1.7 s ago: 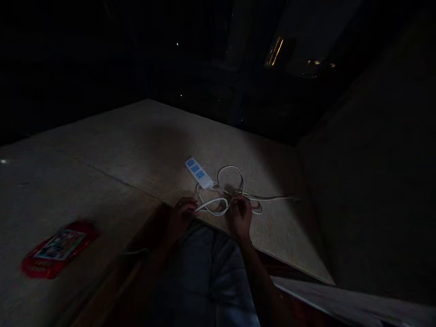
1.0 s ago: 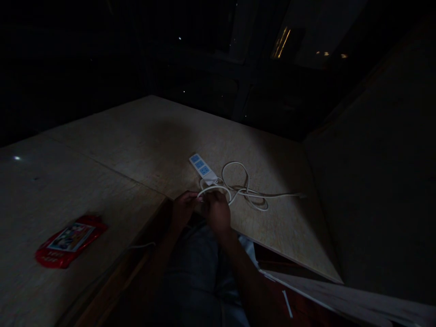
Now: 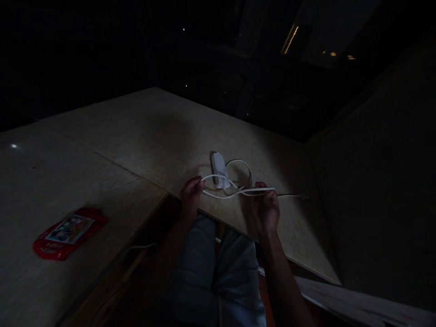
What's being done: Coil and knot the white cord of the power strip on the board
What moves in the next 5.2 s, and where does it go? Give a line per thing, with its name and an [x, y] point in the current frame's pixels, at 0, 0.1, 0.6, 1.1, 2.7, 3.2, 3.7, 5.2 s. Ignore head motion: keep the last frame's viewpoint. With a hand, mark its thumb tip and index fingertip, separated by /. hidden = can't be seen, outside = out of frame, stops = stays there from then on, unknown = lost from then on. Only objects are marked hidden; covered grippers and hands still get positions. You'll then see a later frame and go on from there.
white power strip with cord: [230, 184] [231, 185] [231, 187] [230, 181] [274, 182] [280, 176] [269, 174] [230, 179]
left hand: [203, 182]/[202, 180] [205, 182]/[203, 180] [209, 182]/[207, 183] [208, 185]/[207, 185] [213, 193]/[214, 181] [201, 165]/[201, 169] [200, 166]/[198, 166] [201, 162]/[204, 162]
right hand: [269, 192]/[264, 191] [270, 194]/[268, 192] [282, 202]/[282, 197] [228, 195]/[228, 196] [356, 184]/[379, 183] [376, 172]/[394, 175] [351, 171]/[361, 173] [221, 200]/[210, 199]

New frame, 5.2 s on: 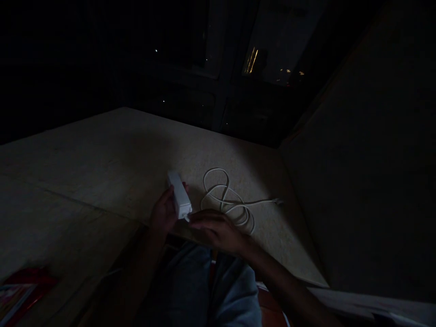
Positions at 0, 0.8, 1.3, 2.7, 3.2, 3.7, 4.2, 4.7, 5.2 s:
white power strip with cord: [208, 200] [202, 191] [200, 188] [210, 185] [210, 187] [212, 188] [213, 196] [214, 196] [218, 198]
left hand: [176, 186]/[180, 185] [159, 171]/[150, 171] unknown
right hand: [199, 227]/[187, 229] [266, 210]/[260, 205] [272, 206]/[267, 206] [270, 204]/[283, 188] [273, 202]/[279, 189] [276, 204]/[271, 196] [277, 219]/[268, 211] [274, 219]/[266, 216] [273, 217]/[266, 209]

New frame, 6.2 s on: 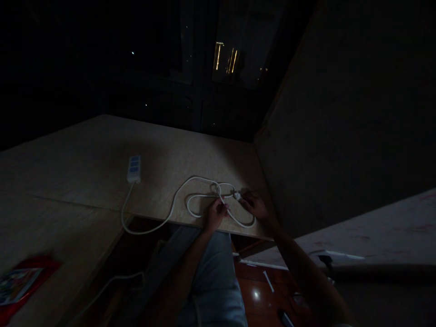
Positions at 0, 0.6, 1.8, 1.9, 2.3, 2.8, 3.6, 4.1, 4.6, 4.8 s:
white power strip with cord: [198, 192] [195, 195] [198, 195] [198, 195] [200, 182] [207, 173] [209, 178] [194, 158] [192, 158] [190, 156]
left hand: [230, 205]/[226, 199] [229, 205]/[223, 209] [194, 206]/[199, 198] [193, 207]/[197, 201] [210, 212]/[208, 216] [260, 200]/[257, 202] [201, 181]/[201, 180] unknown
right hand: [242, 201]/[240, 199] [252, 195]/[252, 191] [256, 221]/[250, 216] [256, 221]/[249, 215] [253, 200]/[250, 204] [266, 183]/[262, 191] [306, 179]/[302, 182] [338, 196]/[351, 197] [283, 181]/[282, 183] [264, 183]/[257, 185]

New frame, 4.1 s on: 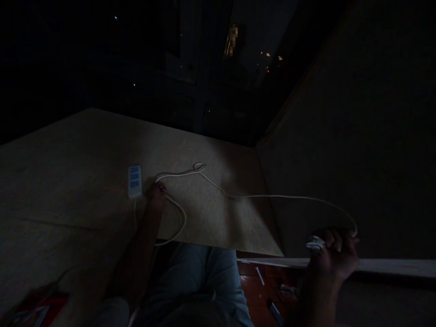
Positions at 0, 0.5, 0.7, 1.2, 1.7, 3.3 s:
white power strip with cord: [200, 174] [200, 178] [199, 178] [197, 184] [195, 189] [190, 199]
right hand: [344, 234]/[359, 242] [296, 218]/[293, 217] [277, 217]/[269, 218] [243, 220]/[236, 219] [235, 234]/[228, 233] [214, 218]/[217, 220]

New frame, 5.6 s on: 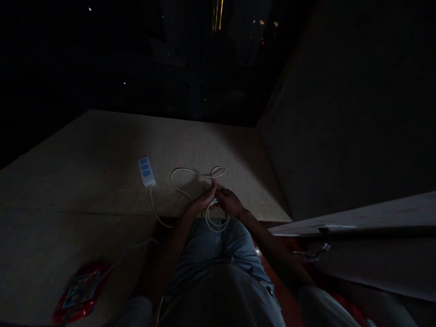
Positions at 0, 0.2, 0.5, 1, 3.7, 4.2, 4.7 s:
right hand: [218, 203]/[212, 193] [219, 202]/[216, 196] [219, 197]/[220, 197] [222, 195]/[222, 198] [215, 205]/[215, 204] [211, 209]/[206, 205] [215, 208]/[205, 209]

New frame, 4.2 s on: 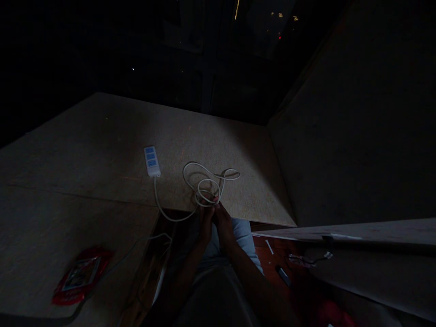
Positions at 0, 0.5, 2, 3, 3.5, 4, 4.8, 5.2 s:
white power strip with cord: [203, 187] [203, 186] [206, 193] [221, 191] [221, 196] [225, 200] [226, 201] [230, 199]
left hand: [215, 207]/[212, 199] [202, 196]/[206, 196] [191, 185]/[203, 194] [201, 186]/[215, 187] [207, 182]/[219, 195] unknown

